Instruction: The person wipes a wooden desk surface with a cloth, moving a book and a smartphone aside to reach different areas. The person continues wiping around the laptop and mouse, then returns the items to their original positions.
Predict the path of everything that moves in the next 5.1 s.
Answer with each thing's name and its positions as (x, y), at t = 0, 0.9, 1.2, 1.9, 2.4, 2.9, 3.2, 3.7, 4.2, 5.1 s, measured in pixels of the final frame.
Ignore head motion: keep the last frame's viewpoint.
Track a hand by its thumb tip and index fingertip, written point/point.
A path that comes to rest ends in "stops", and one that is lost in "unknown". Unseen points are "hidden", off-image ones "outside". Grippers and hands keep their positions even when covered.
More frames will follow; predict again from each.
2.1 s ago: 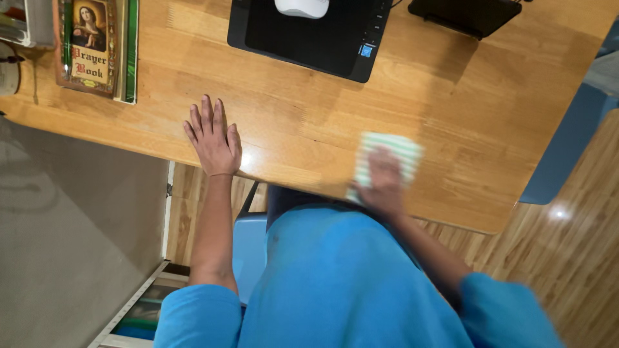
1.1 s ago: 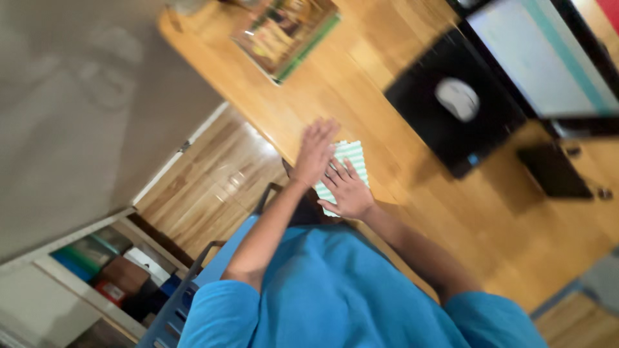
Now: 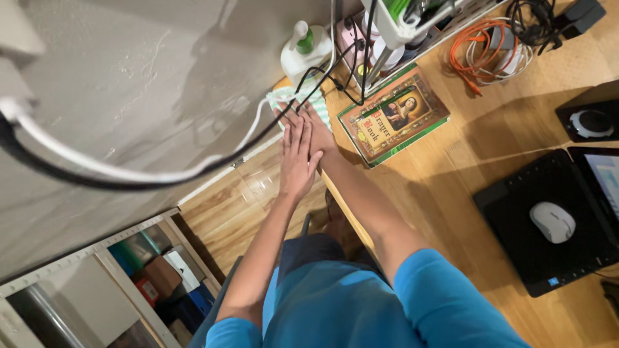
green and white striped cloth: (300, 108) outside outside outside outside outside outside stops
black smartphone on a stand: (612, 298) (612, 298) (612, 298) (612, 298) (612, 298) (612, 298) (612, 298) (560, 302) (554, 320) (480, 190)
left hand: (321, 151)/(308, 122) (398, 276)/(406, 252) (419, 292)/(434, 272) (435, 303)/(453, 286) (433, 298)/(451, 283) (441, 299)/(457, 283) (512, 320)/(533, 303) (561, 313)/(584, 288) (548, 328)/(576, 304) (462, 212)/(460, 174)
right hand: (289, 139)/(277, 110) (390, 329)/(408, 305) outside (476, 346)/(515, 345) (525, 345)/(564, 346) outside outside outside outside (546, 205)/(539, 211)

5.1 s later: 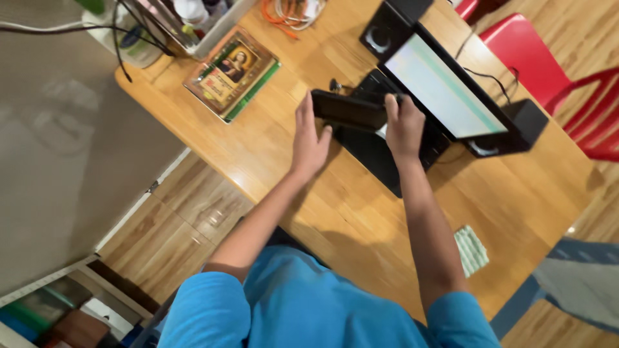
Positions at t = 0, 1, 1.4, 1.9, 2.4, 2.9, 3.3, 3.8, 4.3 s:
green and white striped cloth: (468, 251) (468, 251) (468, 251) (468, 251) (468, 251) (468, 251) (460, 239) (443, 198) (432, 219)
black smartphone on a stand: (349, 110) (321, 37) (323, 41) (324, 40) (326, 41) (334, 35) stops
left hand: (328, 127)/(305, 89) (306, 59)/(280, 22) (307, 57)/(284, 20) (307, 57)/(282, 15) (307, 60)/(283, 17) (312, 89)/(298, 53) (338, 183)/(354, 167) (362, 191)/(376, 176) (364, 192)/(379, 178)
right hand: (389, 96)/(392, 107) (355, 22)/(363, 34) (359, 27)/(359, 40) (365, 32)/(364, 33) (373, 28)/(365, 33) (370, 92)/(378, 80) (448, 232)/(468, 223) (407, 192)/(437, 175) (396, 216)/(418, 197)

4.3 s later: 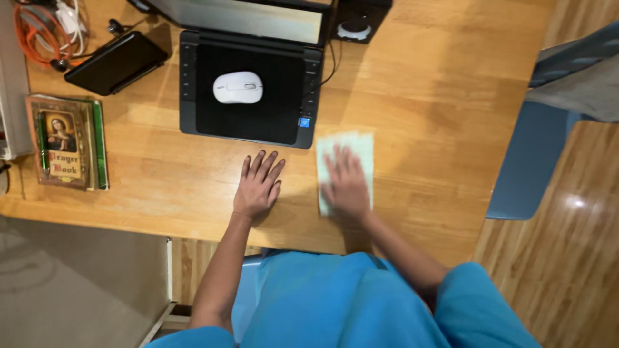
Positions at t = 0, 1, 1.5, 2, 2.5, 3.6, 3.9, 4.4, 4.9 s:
green and white striped cloth: (345, 174) (418, 94) outside outside outside (403, 117) (473, 148) (342, 149) (473, 120)
right hand: (321, 186)/(327, 154) (373, 116)/(387, 81) outside outside (405, 2)/outside (378, 111)/(395, 84) (463, 135)/(490, 117) (317, 133)/(328, 104) (457, 110)/(487, 91)

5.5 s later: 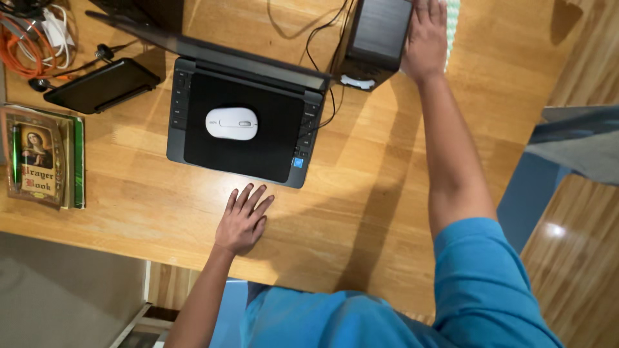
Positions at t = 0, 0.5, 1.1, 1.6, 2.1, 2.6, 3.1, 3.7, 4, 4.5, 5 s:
green and white striped cloth: (437, 29) (515, 42) (503, 145) (440, 283) (343, 262) (176, 211) (239, 220) (230, 228) (129, 190) (95, 170) (173, 224)
left hand: (264, 218)/(271, 197) (265, 217)/(273, 195) (266, 217)/(274, 195) (265, 219)/(273, 197) (215, 234)/(212, 211) (133, 223)/(109, 202) (131, 223)/(107, 201) (128, 221)/(101, 202) (127, 224)/(97, 204) (126, 222)/(89, 207) (140, 214)/(115, 194)
right hand: (401, 30)/(405, 1) (496, 17)/outside (489, 137)/(523, 122) (430, 277)/(458, 269) (320, 256)/(342, 238) (151, 221)/(154, 191) (219, 228)/(235, 201) (216, 240)/(212, 212) (119, 211)/(99, 179) (81, 191)/(62, 161) (156, 244)/(145, 215)

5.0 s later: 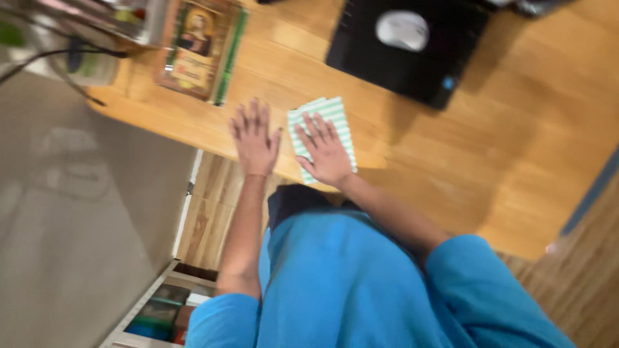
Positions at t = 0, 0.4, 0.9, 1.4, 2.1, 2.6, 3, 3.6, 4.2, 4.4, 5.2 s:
green and white striped cloth: (322, 138) (452, 193) (537, 222) (391, 165) (277, 99) (463, 162) (533, 207) (357, 129) (309, 105) (396, 147) (561, 153)
left hand: (280, 129)/(263, 103) (288, 134)/(269, 111) (286, 138)/(263, 119) (276, 133)/(256, 106) (256, 129)/(239, 104) (252, 126)/(236, 102) (254, 125)/(238, 100) (256, 129)/(243, 102) (257, 132)/(245, 103) (256, 129)/(245, 102) (383, 129)/(368, 107)
right hand: (298, 158)/(297, 126) (421, 192)/(443, 169) (521, 218)/(553, 210) (363, 185)/(371, 153) (254, 120)/(250, 85) (438, 162)/(461, 141) (525, 192)/(556, 193) (327, 140)/(338, 108) (287, 125)/(287, 90) (368, 156)/(381, 127) (531, 146)/(568, 131)

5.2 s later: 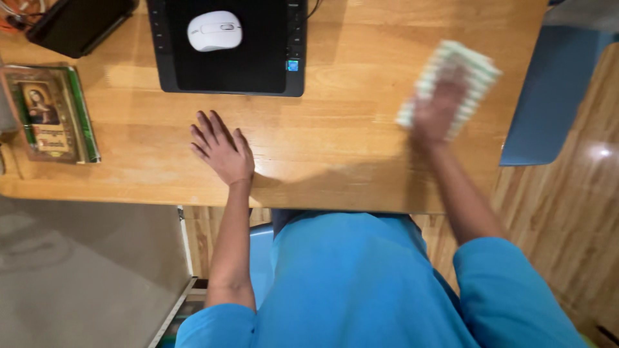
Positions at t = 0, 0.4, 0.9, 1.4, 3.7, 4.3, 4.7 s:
green and white striped cloth: (449, 90) (347, 42) (514, 40) (347, 31) hidden (494, 123) (485, 146)
left hand: (236, 130)/(210, 113) (236, 130)/(214, 110) (237, 128)/(215, 108) (234, 129)/(212, 107) (252, 93)/(221, 82) (249, 88)/(217, 79) (249, 88)/(217, 79)
right hand: (416, 92)/(450, 62) (313, 48)/(323, 12) (495, 42)/(527, 12) (315, 37)/outside unknown

